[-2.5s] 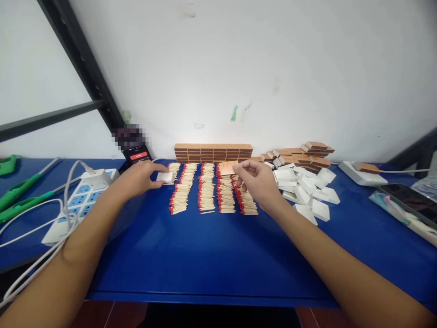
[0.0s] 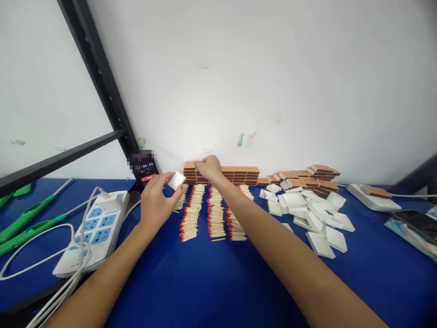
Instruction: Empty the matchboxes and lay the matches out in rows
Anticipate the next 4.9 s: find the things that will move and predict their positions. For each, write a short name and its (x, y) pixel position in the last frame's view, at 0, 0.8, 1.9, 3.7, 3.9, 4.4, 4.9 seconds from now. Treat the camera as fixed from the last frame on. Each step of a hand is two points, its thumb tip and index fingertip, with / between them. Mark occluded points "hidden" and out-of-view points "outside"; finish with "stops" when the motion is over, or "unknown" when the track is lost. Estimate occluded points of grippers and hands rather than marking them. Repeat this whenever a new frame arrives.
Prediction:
empty white matchbox tray: (176, 180) (205, 204) (276, 202) hidden hidden hidden hidden
orange matchbox: hidden hidden hidden (307, 185) (307, 185) (301, 183) (286, 184)
orange matchbox: hidden hidden hidden (306, 192) (306, 192) (297, 186) (283, 187)
left hand: (180, 184)/(176, 175) (204, 195)/(207, 188) (206, 197)/(201, 201) stops
right hand: (196, 164)/(196, 171) (209, 195)/(202, 200) (271, 200)/(271, 198) (300, 200)/(306, 191) (301, 202)/(304, 190) (291, 189)/(301, 181) (280, 191)/(289, 185)

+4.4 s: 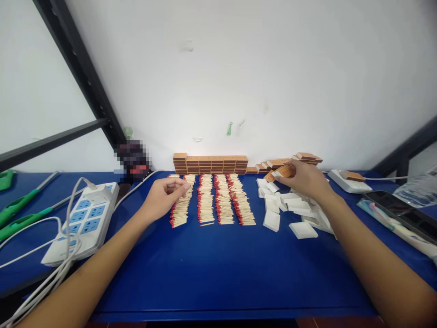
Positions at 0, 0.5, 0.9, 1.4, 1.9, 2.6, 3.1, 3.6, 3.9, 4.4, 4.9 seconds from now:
orange matchbox: (286, 170) (272, 172) (280, 169) (246, 222) (229, 248) (229, 248) (229, 248) (249, 263) (256, 259) stops
orange matchbox: (282, 173) (270, 175) (276, 172) (240, 227) (225, 252) stops
orange matchbox: (270, 177) (268, 178) (274, 174) (235, 234) (222, 263) stops
pile of empty white trays: (297, 207) (297, 207) (297, 207) (297, 207) (297, 207) (297, 207) (297, 207) (297, 207) (297, 207) (297, 207) (308, 204)
left hand: (193, 186)/(189, 190) (194, 188)/(190, 189) (193, 187)/(189, 189) (194, 190)/(192, 192) (188, 233)/(195, 182) (179, 223)/(189, 187) (213, 222)/(207, 217) (211, 213)/(212, 206) (208, 209)/(209, 204) (207, 208)/(208, 207) (206, 207)/(206, 207)
right hand: (276, 176)/(286, 168) (267, 178)/(275, 172) (271, 175)/(281, 172) (242, 248)/(242, 228) (221, 230)/(220, 222) (206, 224)/(211, 222) (242, 272)/(218, 234) (244, 265)/(227, 233) (272, 292)/(244, 246) (251, 228)/(261, 223) (262, 188)/(263, 186)

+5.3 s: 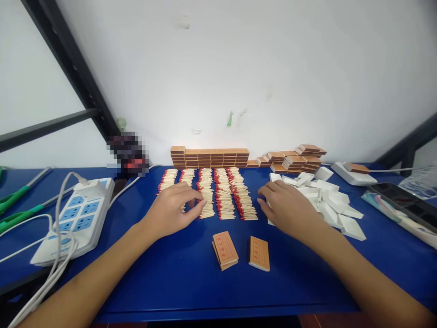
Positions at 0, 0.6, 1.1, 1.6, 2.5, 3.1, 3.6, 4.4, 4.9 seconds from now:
orange matchbox: (259, 253) (259, 253) (259, 253) (259, 252) (222, 192) (219, 191) (220, 193) (239, 183) (260, 177)
pile of empty white trays: (317, 199) (325, 195) (329, 201) (320, 196) stops
left hand: (204, 201)/(204, 203) (204, 202)/(203, 205) (203, 201)/(201, 205) (202, 201)/(203, 204) (217, 201)/(217, 189) (209, 197)/(214, 190) (214, 207)/(213, 184) (207, 202)/(204, 184) (208, 203)/(206, 186)
right hand: (261, 196)/(263, 198) (283, 192)/(282, 192) (274, 180)/(275, 181) (266, 278)/(252, 241) (219, 193)/(226, 196) (226, 197)/(230, 198) (224, 202)/(222, 186) (243, 189)/(237, 174) (259, 176)/(259, 171)

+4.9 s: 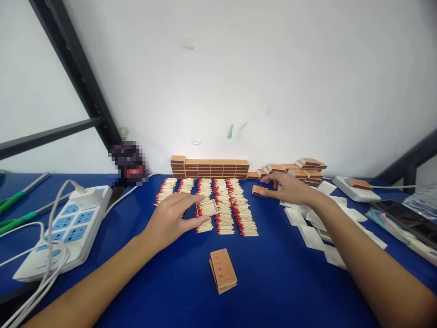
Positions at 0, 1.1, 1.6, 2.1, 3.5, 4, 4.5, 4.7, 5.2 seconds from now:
orange matchbox: (264, 171) (256, 172) (259, 169) (206, 212) (255, 179) (254, 177) stops
white tray of matches: (206, 208) (186, 244) (184, 248) stops
left hand: (207, 218)/(206, 200) (183, 256)/(188, 238) (199, 223)/(199, 219) (206, 218)/(204, 202) (207, 224)/(203, 209) stops
right hand: (260, 190)/(260, 184) (252, 183)/(252, 176) (252, 175)/(253, 169) (214, 216)/(214, 197) (253, 179)/(262, 185) (254, 179)/(261, 185) (254, 179)/(260, 181) (258, 179)/(261, 178) (257, 179)/(254, 176)

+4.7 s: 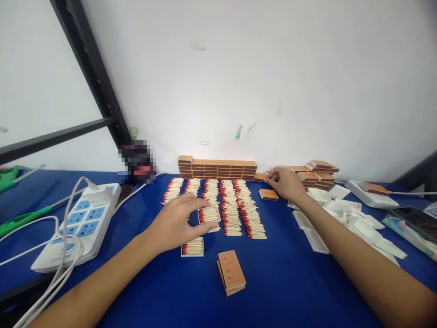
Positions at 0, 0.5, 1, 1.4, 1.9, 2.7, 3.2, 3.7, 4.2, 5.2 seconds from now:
orange matchbox: (268, 194) (268, 194) (268, 194) (268, 194) (266, 184) (270, 172) (269, 172) (272, 175) (276, 178) (276, 178)
orange matchbox: (231, 270) (231, 270) (231, 270) (231, 270) (231, 270) (231, 270) (231, 270) (231, 270) (230, 265) (227, 215)
white tray of matches: (209, 214) (209, 215) (209, 213) (209, 214) (209, 214) (209, 214) (209, 213) (207, 214) (206, 210) (192, 245)
left hand: (216, 225)/(212, 208) (216, 225)/(212, 209) (216, 224)/(213, 208) (216, 223)/(212, 209) (216, 224)/(212, 208) (215, 225)/(212, 208) (214, 223)/(212, 207) (213, 221)/(210, 206) (211, 218)/(208, 204) (219, 236)/(217, 206)
right hand: (265, 179)/(269, 179) (264, 180)/(262, 177) (263, 179)/(258, 177) (261, 177)/(258, 179) (264, 189)/(264, 184) (262, 176)/(265, 173) (260, 176)/(263, 175) (260, 179)/(266, 184) (221, 284)/(238, 267) (225, 203)/(233, 212)

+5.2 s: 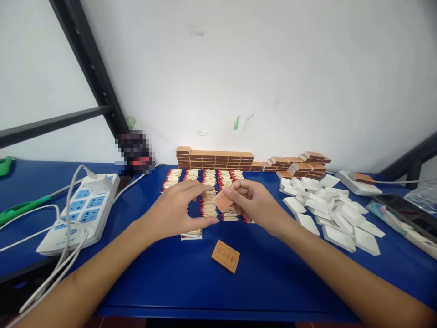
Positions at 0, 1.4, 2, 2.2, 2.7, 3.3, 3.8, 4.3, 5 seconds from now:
orange matchbox: (224, 200) (222, 188) (265, 159) (259, 160) stops
orange matchbox: (225, 256) (225, 256) (225, 256) (225, 256) (225, 256) (225, 256) (235, 207) (221, 194) (228, 190)
white tray of matches: hidden (206, 193) (205, 189) (205, 190) (212, 202) (215, 208) (217, 233) stops
left hand: (216, 219)/(214, 193) (214, 203)/(208, 185) (211, 196)/(203, 182) (210, 196)/(202, 182) (216, 210)/(215, 196) (215, 216)/(218, 201) (225, 237)/(222, 213) (215, 204)/(213, 192) (213, 199)/(206, 184)
right hand: (222, 189)/(229, 199) (227, 184)/(228, 196) (266, 155)/(271, 162) (260, 158)/(264, 162) (262, 163)/(263, 163) (223, 291)/(232, 251) (238, 217)/(233, 204) (227, 205)/(228, 186) (246, 167)/(251, 178)

